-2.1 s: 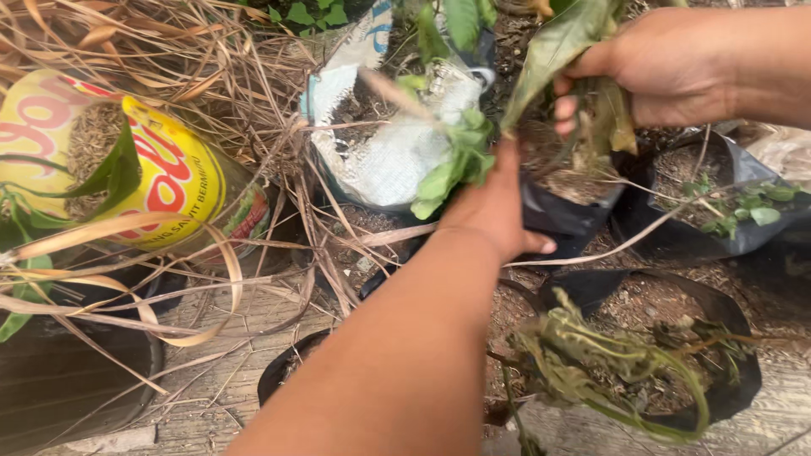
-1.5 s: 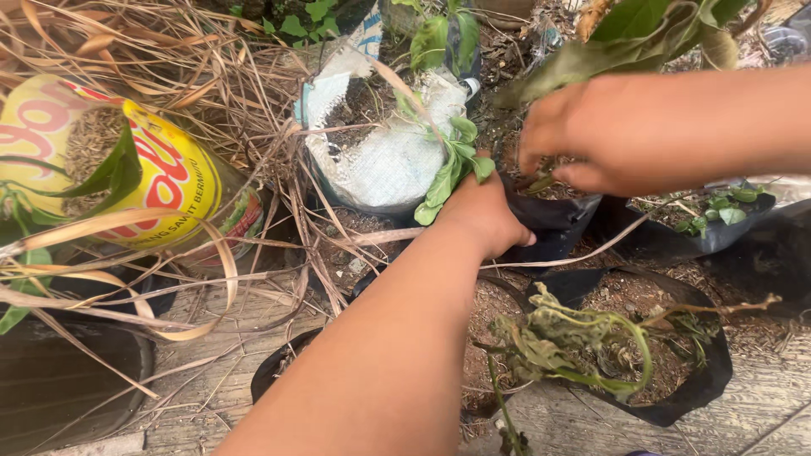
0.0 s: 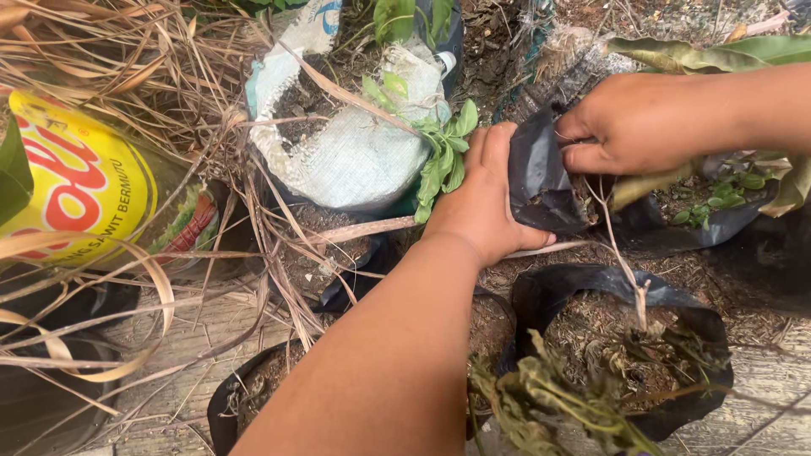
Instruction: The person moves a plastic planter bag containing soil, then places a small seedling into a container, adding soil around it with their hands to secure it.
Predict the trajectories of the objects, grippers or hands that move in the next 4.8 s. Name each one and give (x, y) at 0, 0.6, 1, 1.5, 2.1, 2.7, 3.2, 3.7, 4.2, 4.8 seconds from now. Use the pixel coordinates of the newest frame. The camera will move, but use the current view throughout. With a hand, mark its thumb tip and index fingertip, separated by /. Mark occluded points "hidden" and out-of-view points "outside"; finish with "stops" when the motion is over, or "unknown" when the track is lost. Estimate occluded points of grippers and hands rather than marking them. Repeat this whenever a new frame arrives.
small black plastic planter bag with soil: (547, 175) (534, 163) (537, 213) (539, 209) (532, 213) (536, 204) (535, 206) (536, 210) (541, 220) (536, 232)
seedling with long wilted leaves and brown roots: (691, 70) (693, 166) (682, 198) (710, 169) (689, 139) (655, 89) (639, 35) outside (598, 12) (601, 7)
left hand: (551, 245)/(512, 122) (550, 238)/(473, 112) (553, 122)/(500, 119) (506, 159)/(491, 133) (492, 180)/(475, 146) (488, 168)/(482, 142) (489, 170)/(484, 145) (501, 174)/(500, 137) (538, 139)/(529, 140) (540, 128)/(532, 129)
right hand: (581, 176)/(576, 154) (570, 154)/(577, 142) (547, 183)/(551, 165) (559, 198)/(575, 185) (537, 191)/(535, 171) (589, 142)/(584, 122) (651, 45)/(649, 56) (660, 7)/(656, 17) (666, 6)/(659, 16) (659, 2)/(650, 11)

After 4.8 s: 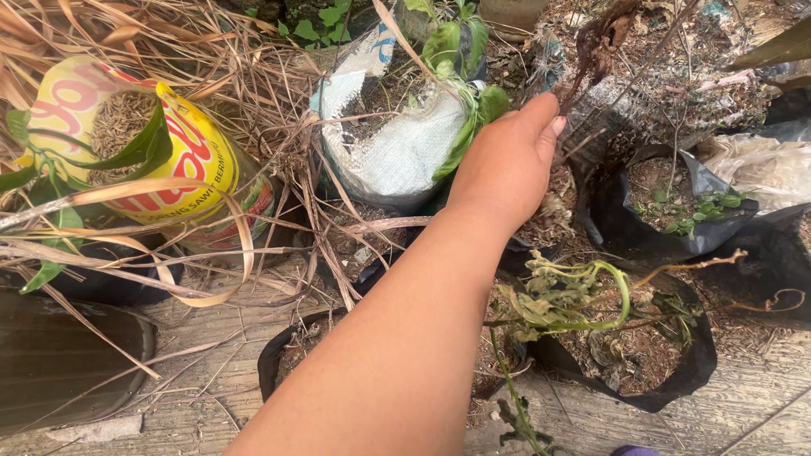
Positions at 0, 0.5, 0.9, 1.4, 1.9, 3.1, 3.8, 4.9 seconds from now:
small black plastic planter bag with soil: (550, 218) (570, 212) (555, 205) (558, 206) (552, 220) (539, 231) (550, 221) (562, 223)
seedling with long wilted leaves and brown roots: (615, 25) (646, 5) (665, 19) (685, 65) (717, 84) (661, 66) (661, 69) (673, 70)
left hand: (557, 124)/(550, 126) (552, 187)/(535, 158) (534, 173)/(529, 169) (538, 155)/(530, 153) (536, 150)/(528, 151) (543, 129)/(537, 123) (550, 219)/(528, 181) (557, 227)/(519, 164)
right hand: (668, 23)/(660, 31) (663, 19)/(647, 29) (670, 31)/(656, 38) (663, 72)/(660, 82) (571, 184)/(573, 138) (542, 208)/(536, 181) (538, 167)/(537, 188) (531, 167)/(544, 195)

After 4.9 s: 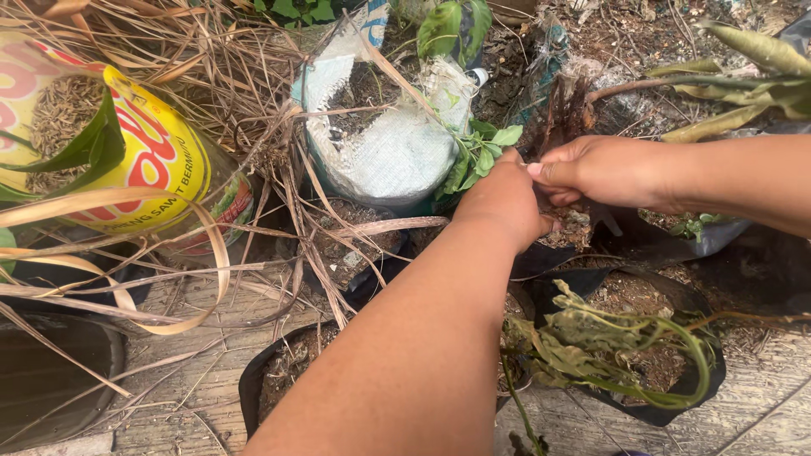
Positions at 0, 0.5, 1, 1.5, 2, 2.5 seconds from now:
small black plastic planter bag with soil: (563, 228) (563, 223) (557, 208) (560, 206) (548, 200) (547, 190)
seedling with long wilted leaves and brown roots: (678, 81) (676, 73) (685, 37) (738, 28) (628, 8) (628, 8)
left hand: (555, 232)/(517, 167) (547, 221)/(525, 158) (541, 224)/(536, 186) (549, 226)/(536, 189) (492, 180)/(488, 153) (496, 183)/(476, 195)
right hand: (530, 171)/(541, 199) (519, 158)/(534, 188) (540, 124)/(572, 143) (635, 85)/(656, 87) (583, 171)/(590, 172) (590, 189)/(611, 204)

